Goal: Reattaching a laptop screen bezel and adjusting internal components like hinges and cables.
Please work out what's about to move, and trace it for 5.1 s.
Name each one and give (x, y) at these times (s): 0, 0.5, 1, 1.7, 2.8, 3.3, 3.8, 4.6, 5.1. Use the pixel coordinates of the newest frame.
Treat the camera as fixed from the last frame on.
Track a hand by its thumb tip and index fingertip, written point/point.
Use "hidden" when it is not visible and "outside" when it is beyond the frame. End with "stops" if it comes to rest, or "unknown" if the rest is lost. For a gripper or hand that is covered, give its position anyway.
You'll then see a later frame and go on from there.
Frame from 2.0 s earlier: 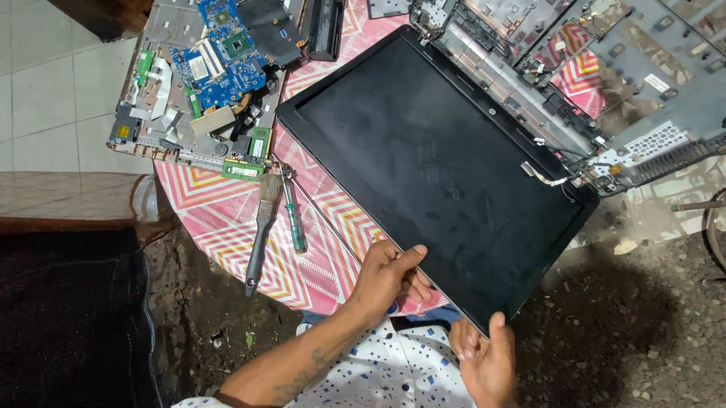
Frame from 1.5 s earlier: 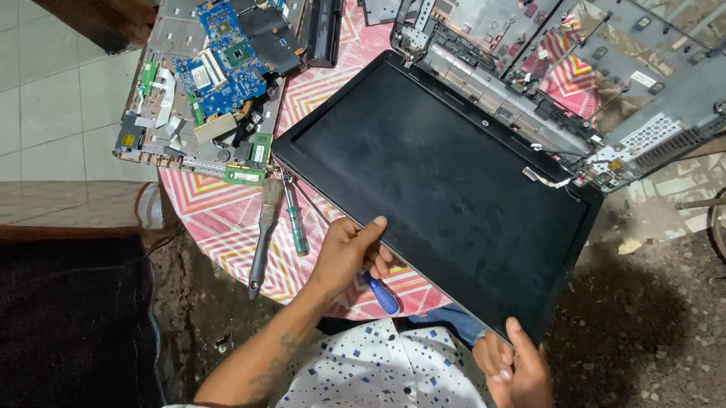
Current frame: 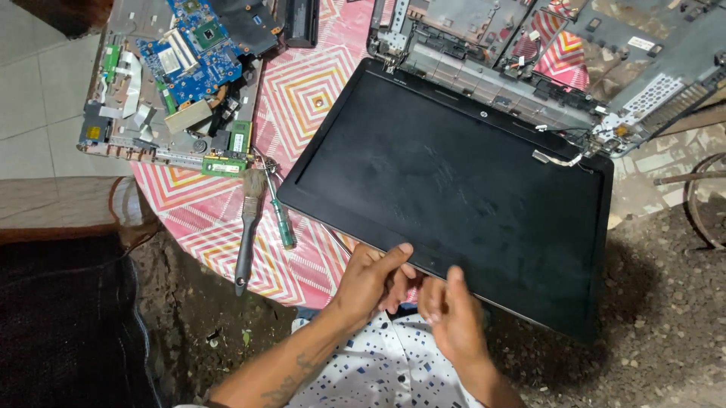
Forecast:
disassembled laptop with black screen: (450, 193) (452, 199) (455, 202) (459, 200) (464, 195) (464, 196) (486, 207) (520, 226) (544, 240)
left hand: (413, 245)/(414, 286) (380, 226)/(385, 277) (341, 216)/(350, 267) (320, 210)/(337, 256) (356, 228)/(360, 269) (373, 237)/(371, 276) (361, 262)/(386, 303) (392, 296)/(380, 346) (411, 276)/(405, 324)
right hand: (460, 272)/(439, 314) (437, 259)/(436, 301) (444, 265)/(444, 308) (451, 266)/(452, 307) (457, 266)/(458, 306) (461, 266)/(458, 307) (437, 273)/(432, 315) (491, 320)/(472, 353) unknown

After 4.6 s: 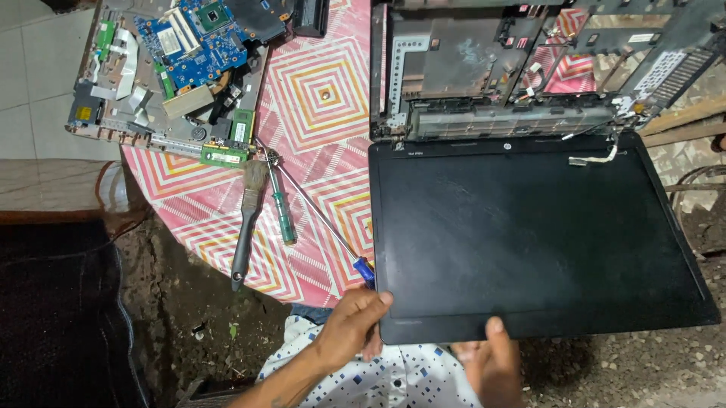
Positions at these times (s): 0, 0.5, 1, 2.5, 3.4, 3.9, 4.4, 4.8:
disassembled laptop with black screen: (524, 232) (552, 248) (561, 258) (486, 211) (450, 173) (434, 150) (430, 148) (425, 149)
left hand: (394, 297)/(380, 348) (415, 278)/(407, 327) (426, 291)/(415, 315) (401, 282)/(403, 321) (384, 216)/(384, 253) (378, 234)/(395, 236) (441, 230)/(437, 222) (492, 129)/(490, 85)

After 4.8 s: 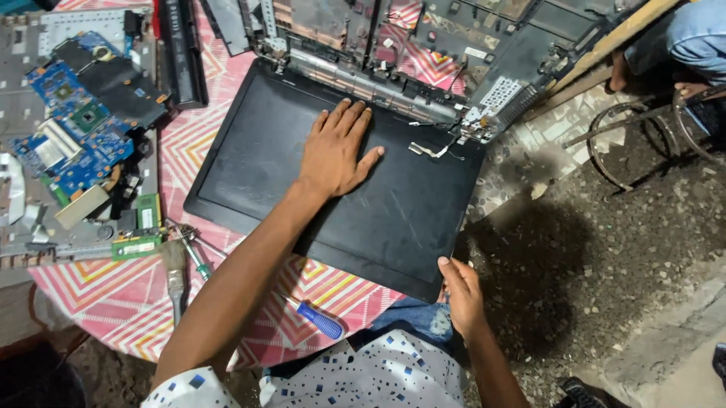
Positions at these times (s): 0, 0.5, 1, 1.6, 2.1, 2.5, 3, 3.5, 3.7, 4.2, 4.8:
disassembled laptop with black screen: (338, 179) (337, 169) (336, 172) (336, 174) (343, 182) (342, 181) (337, 170) (305, 184) stops
long blue-handled screwdriver: (267, 284) (267, 284) (267, 284) (267, 284) (267, 284) (267, 284) (267, 284) (267, 284) (265, 278) (268, 272) (294, 251)
small green tester screwdriver: (201, 266) (201, 266) (201, 266) (201, 266) (201, 266) (201, 266) (201, 266) (201, 266) (205, 273) (211, 274) (213, 286)
left hand: (382, 148)/(368, 111) (391, 137)/(382, 109) (391, 136)/(380, 108) (390, 140)/(378, 109) (286, 84)/(252, 56) (279, 79)/(248, 59) (327, 228)/(313, 210) (184, 316)/(191, 307) (220, 292)/(204, 278) (221, 303)/(217, 291) (238, 307)/(229, 294)
right hand: (445, 261)/(439, 280) (482, 175)/(473, 198) (478, 157)/(476, 182) (485, 159)/(481, 183) (464, 208)/(463, 229) (455, 208)/(457, 238) (433, 227)/(452, 257) (328, 325)/(337, 314) (303, 336)/(308, 303) (306, 330)/(307, 296) (343, 302)/(340, 288)

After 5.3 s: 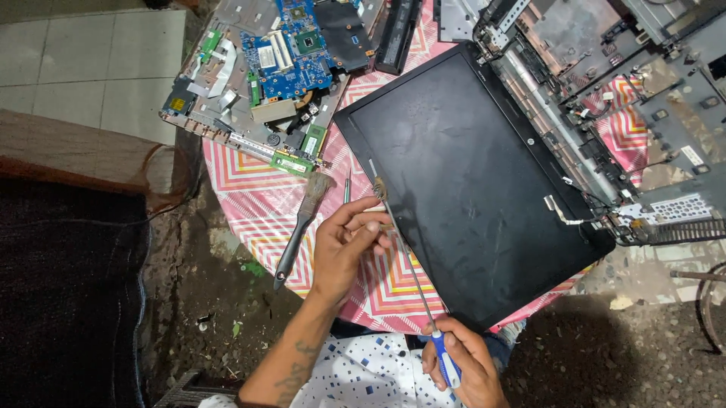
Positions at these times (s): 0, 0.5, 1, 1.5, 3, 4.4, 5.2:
left hand: (375, 223)/(375, 200) (383, 228)/(373, 219) (386, 227)/(380, 223) (386, 228)/(380, 227) (380, 231)/(374, 221) (378, 232)/(375, 220) (381, 223)/(381, 215)
right hand: (450, 336)/(429, 322) (450, 333)/(428, 326) (450, 333)/(431, 331) (451, 332)/(428, 331) (447, 342)/(438, 332) (438, 351)/(443, 328) (447, 349)/(449, 334)

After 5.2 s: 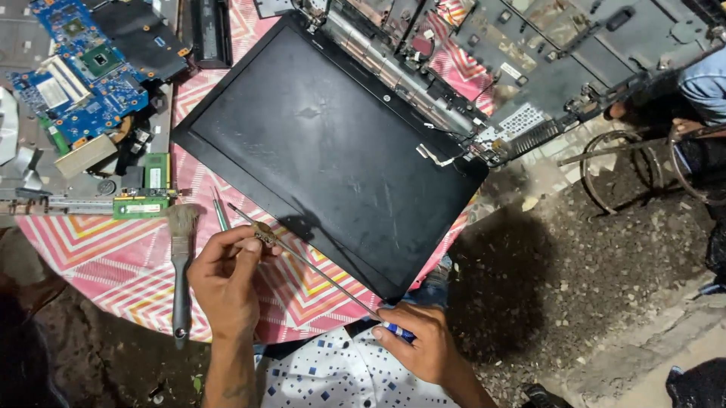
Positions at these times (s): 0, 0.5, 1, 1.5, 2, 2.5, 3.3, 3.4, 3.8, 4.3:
long blue-handled screwdriver: (324, 277) (348, 291) (351, 290) (350, 287) (348, 288) (355, 292) (344, 283) (340, 281) (333, 281) (317, 277)
left hand: (256, 241)/(255, 232) (255, 262)/(248, 252) (253, 273)/(248, 264) (254, 270)/(259, 254) (263, 256)/(260, 240) (270, 259)/(266, 243) (266, 249)/(261, 246) (267, 249)/(263, 246) (262, 245)/(265, 245) (258, 247)/(250, 238)
right hand: (375, 330)/(375, 314) (393, 329)/(371, 331) (388, 326)/(368, 338) (387, 322)/(366, 332) (387, 321)/(374, 351) (398, 327)/(391, 349) (377, 328)/(369, 313) (376, 328)/(367, 313) (371, 328)/(361, 314) (363, 322)/(358, 309)

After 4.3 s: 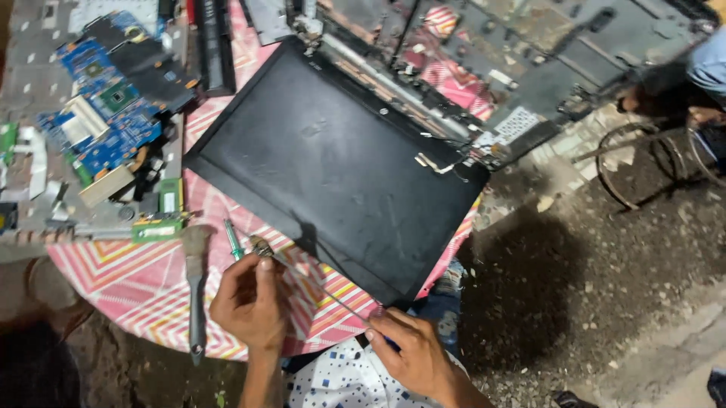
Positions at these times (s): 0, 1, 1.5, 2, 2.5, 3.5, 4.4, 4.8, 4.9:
long blue-handled screwdriver: (323, 290) (339, 297) (323, 296) (326, 293) (337, 294) hidden (673, 151) (663, 148) (668, 144)
left hand: (263, 263)/(256, 255) (235, 247)/(236, 249) (205, 248)/(215, 245) (214, 250)/(217, 244) (223, 264)/(245, 243) (446, 247)/(442, 242) (440, 241)/(436, 232) stops
right hand: (370, 332)/(365, 320) (371, 335)/(363, 327) (373, 342)/(363, 324) (375, 338)/(370, 317) (377, 340)/(369, 318) outside outside outside outside

